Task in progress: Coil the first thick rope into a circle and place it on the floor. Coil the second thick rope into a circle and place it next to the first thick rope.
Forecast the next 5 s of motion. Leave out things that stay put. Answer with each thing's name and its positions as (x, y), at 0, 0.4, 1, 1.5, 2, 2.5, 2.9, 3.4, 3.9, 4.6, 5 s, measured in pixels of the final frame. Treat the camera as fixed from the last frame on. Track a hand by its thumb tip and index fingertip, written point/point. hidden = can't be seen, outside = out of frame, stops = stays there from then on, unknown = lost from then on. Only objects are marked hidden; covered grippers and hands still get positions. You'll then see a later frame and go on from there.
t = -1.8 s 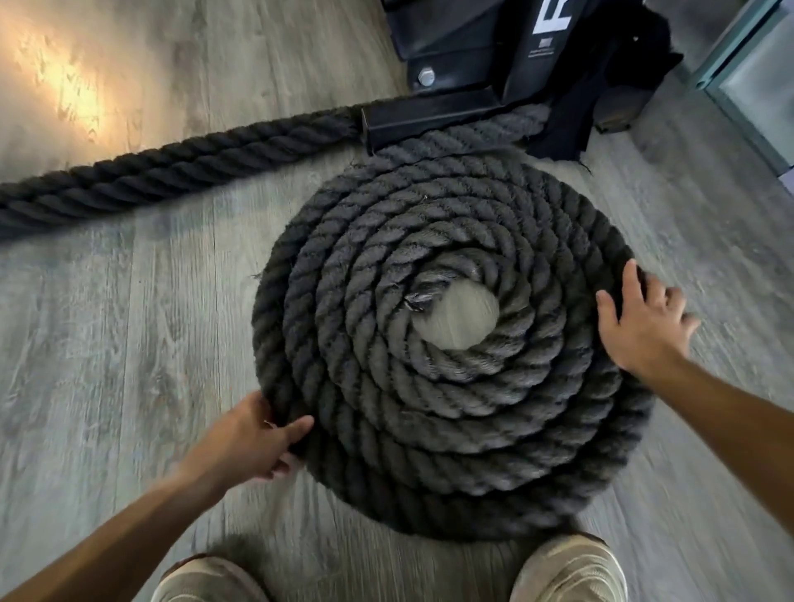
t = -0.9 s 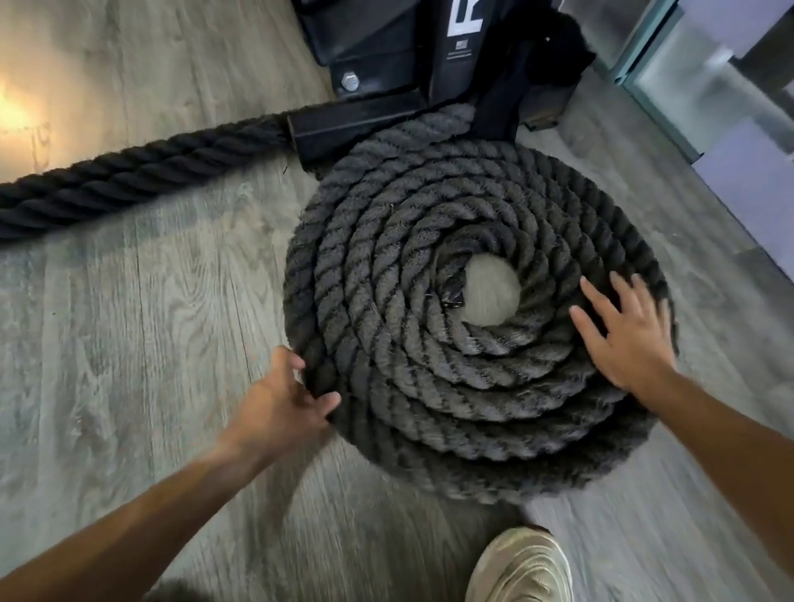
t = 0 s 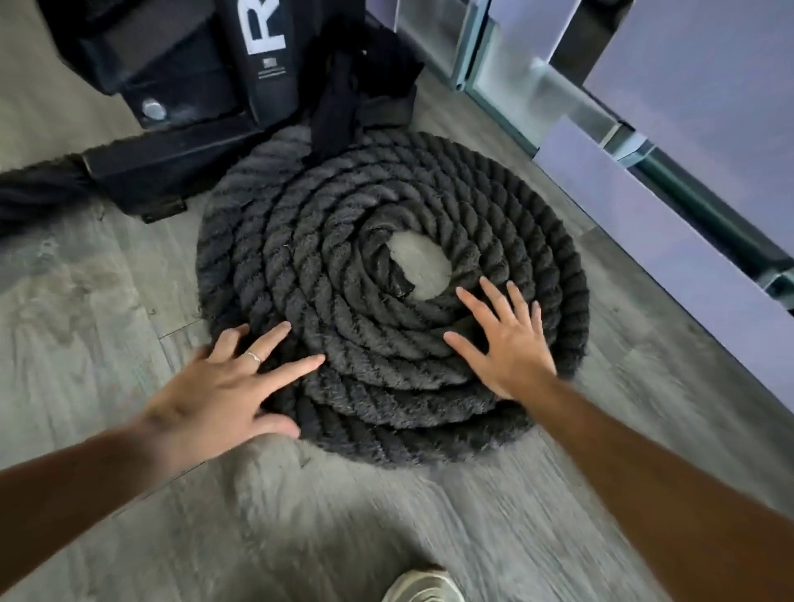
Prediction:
thick dark gray rope: (392, 304) (443, 276) (442, 267) stops
thick black rope: (40, 199) (40, 199) (40, 199) outside outside outside outside outside outside outside outside
left hand: (301, 434)/(321, 352) (451, 412)/(431, 338) outside outside (172, 439)/(156, 445) (23, 533)/(48, 484) (118, 487)/(101, 444) (109, 565)/outside (92, 558)/outside (77, 472)/(56, 441) (30, 553)/outside
right hand: (452, 331)/(463, 287) (528, 288)/(532, 266) (169, 278)/(138, 262) (79, 288)/(57, 255) (143, 378)/(182, 373) (220, 434)/(189, 378) (173, 488)/(164, 417) (140, 488)/(178, 431) outside/(203, 452) (122, 597)/(128, 431) (136, 506)/(180, 425)

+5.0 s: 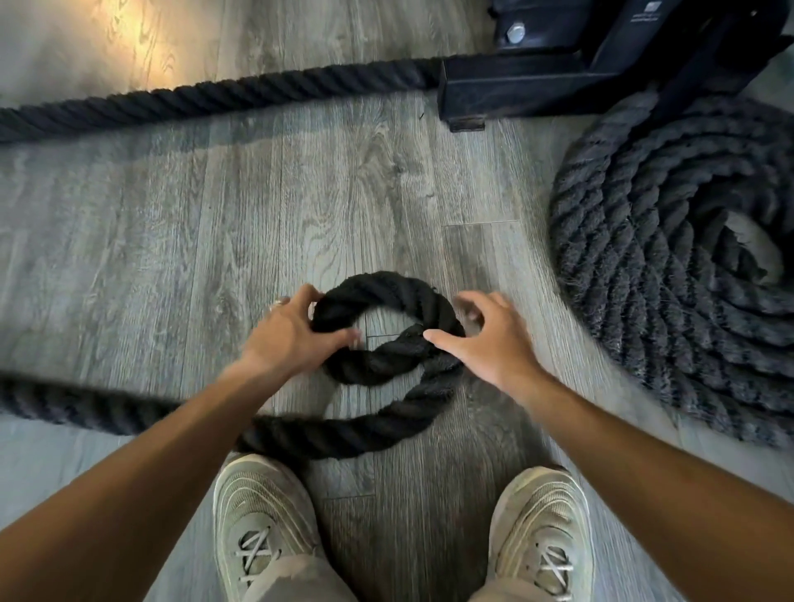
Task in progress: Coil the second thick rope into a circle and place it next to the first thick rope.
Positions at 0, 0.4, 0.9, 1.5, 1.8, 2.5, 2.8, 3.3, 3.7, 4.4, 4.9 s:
thick black rope: (378, 365) (381, 358) (383, 374) (377, 375) (402, 362) (391, 392) (382, 389) (377, 393) (372, 390) (370, 375) (368, 356)
left hand: (356, 329)/(324, 303) (356, 286)/(353, 253) (349, 341)/(316, 344) (399, 340)/(431, 275) (400, 340)/(434, 278) (387, 316)/(343, 281) (402, 322)/(408, 251) (372, 310)/(321, 267) (379, 298)/(359, 244) (332, 300)/(298, 289) (345, 304)/(320, 244)
right hand: (424, 334)/(450, 296) (395, 380)/(465, 344) (409, 327)/(458, 300) (387, 347)/(459, 291) (377, 377)/(462, 338) (406, 353)/(473, 312) (403, 352)/(463, 300) (396, 342)/(466, 288) (397, 337)/(452, 273) (398, 340)/(474, 287) (398, 321)/(406, 236)

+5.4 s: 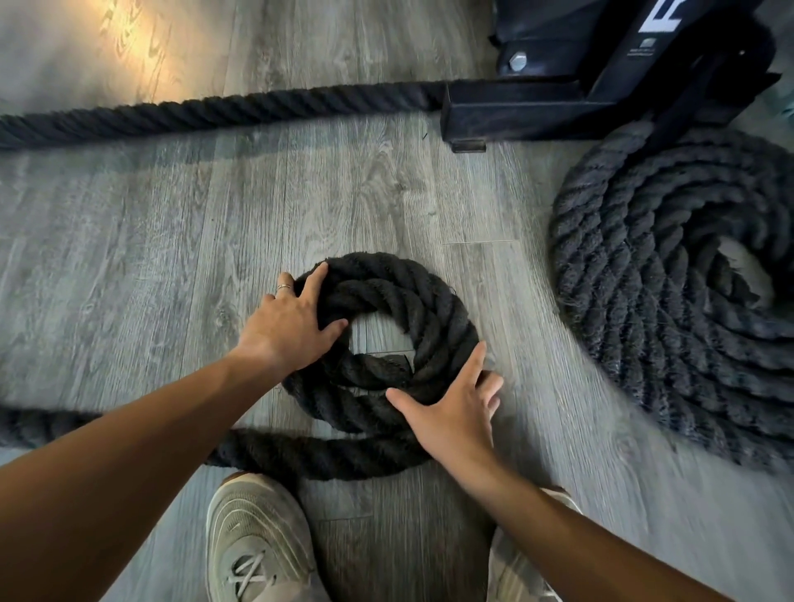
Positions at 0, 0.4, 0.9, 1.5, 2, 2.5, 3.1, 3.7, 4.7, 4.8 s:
thick black rope: (376, 371) (380, 360) (383, 357) (385, 377) (380, 373) (381, 369) (380, 371) (387, 370) (375, 365) (377, 361)
left hand: (345, 319)/(321, 260) (341, 350)/(294, 308) (345, 293)/(331, 258) (301, 330)/(281, 336) (301, 327)/(274, 295) (301, 304)/(274, 280) (314, 365)/(268, 318) (287, 296)/(279, 286) (274, 305)/(255, 312) (284, 326)/(260, 338)
right hand: (386, 391)/(480, 339) (426, 310)/(468, 253) (427, 340)/(496, 304) (423, 305)/(477, 271) (424, 346)/(484, 306) (436, 311)/(482, 273) (443, 285)/(483, 255) (487, 344)/(514, 329) (468, 333)/(478, 332) (474, 300)/(484, 299)

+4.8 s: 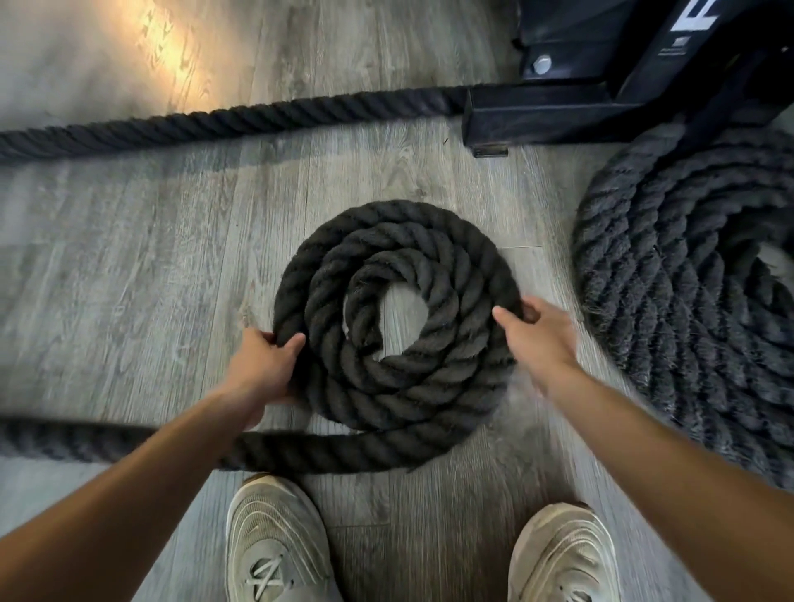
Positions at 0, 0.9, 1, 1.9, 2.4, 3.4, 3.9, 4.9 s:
thick black rope: (395, 367) (398, 329) (401, 330) (390, 321) (393, 318) (390, 329) (388, 332) (395, 326)
left hand: (304, 331)/(281, 342) (336, 362)/(299, 337) (355, 385)/(309, 352) (330, 374)/(288, 360) (277, 292)/(263, 275) (273, 299)/(255, 276) (299, 349)/(263, 338) (285, 311)/(241, 314)
right hand: (494, 307)/(504, 307) (511, 288)/(522, 287) (520, 269)/(528, 271) (505, 277)/(522, 275) (468, 393)/(513, 377) (462, 390)/(517, 368) (508, 312)/(535, 295) (516, 317)/(547, 303)

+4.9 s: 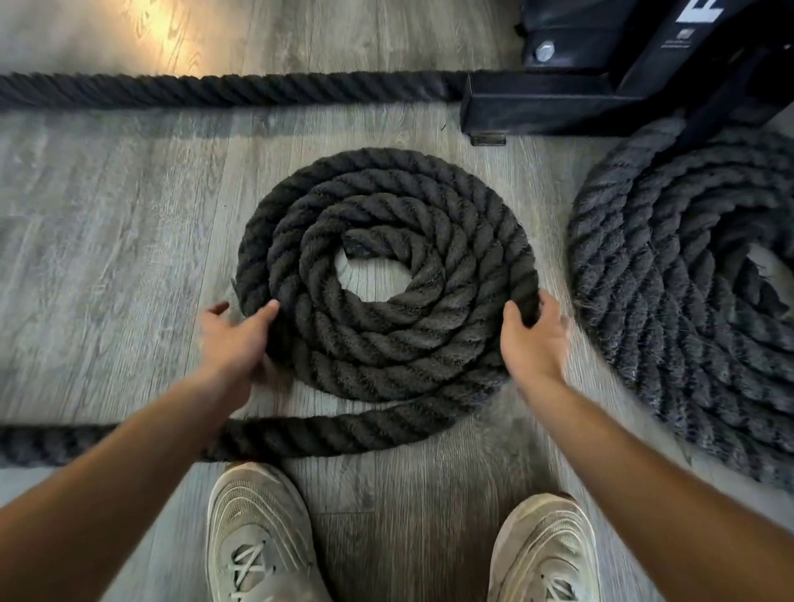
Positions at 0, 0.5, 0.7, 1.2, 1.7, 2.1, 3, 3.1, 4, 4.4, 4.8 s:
thick black rope: (386, 314) (385, 309) (391, 308) (391, 307) (390, 309) (389, 309) (388, 297) (387, 295) (380, 268) stops
left hand: (273, 295)/(228, 296) (266, 299)/(230, 277) (310, 343)/(259, 324) (272, 291)/(240, 258) (311, 316)/(234, 301) (271, 290)/(240, 254) (277, 274)/(226, 242) (284, 291)/(218, 252) (263, 288)/(211, 251) (332, 355)/(267, 329) (254, 288)/(211, 262)
right hand: (508, 308)/(540, 295) (499, 322)/(540, 295) (523, 271)/(550, 268) (475, 354)/(536, 327) (512, 292)/(544, 280) (472, 366)/(520, 351) (447, 371)/(515, 357) (462, 355)/(524, 337) (460, 369)/(509, 361) (529, 285)/(548, 289) (464, 373)/(514, 364)

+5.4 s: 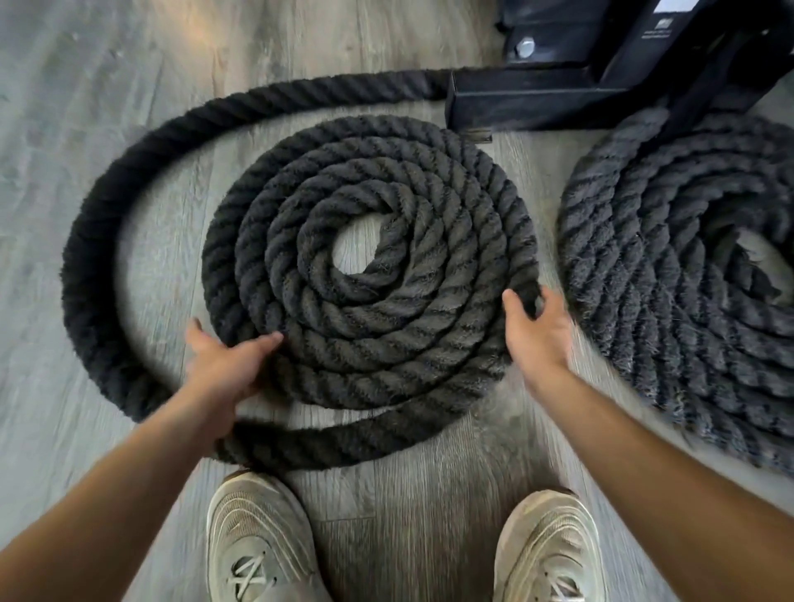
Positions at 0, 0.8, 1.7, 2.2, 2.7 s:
left hand: (274, 326)/(203, 310) (307, 359)/(256, 297) (325, 400)/(319, 303) (382, 408)/(349, 313) (370, 298)/(358, 274)
right hand: (505, 298)/(534, 294) (524, 261)/(554, 242) (513, 320)/(554, 306) (520, 316)/(563, 299) (520, 332)/(560, 311)

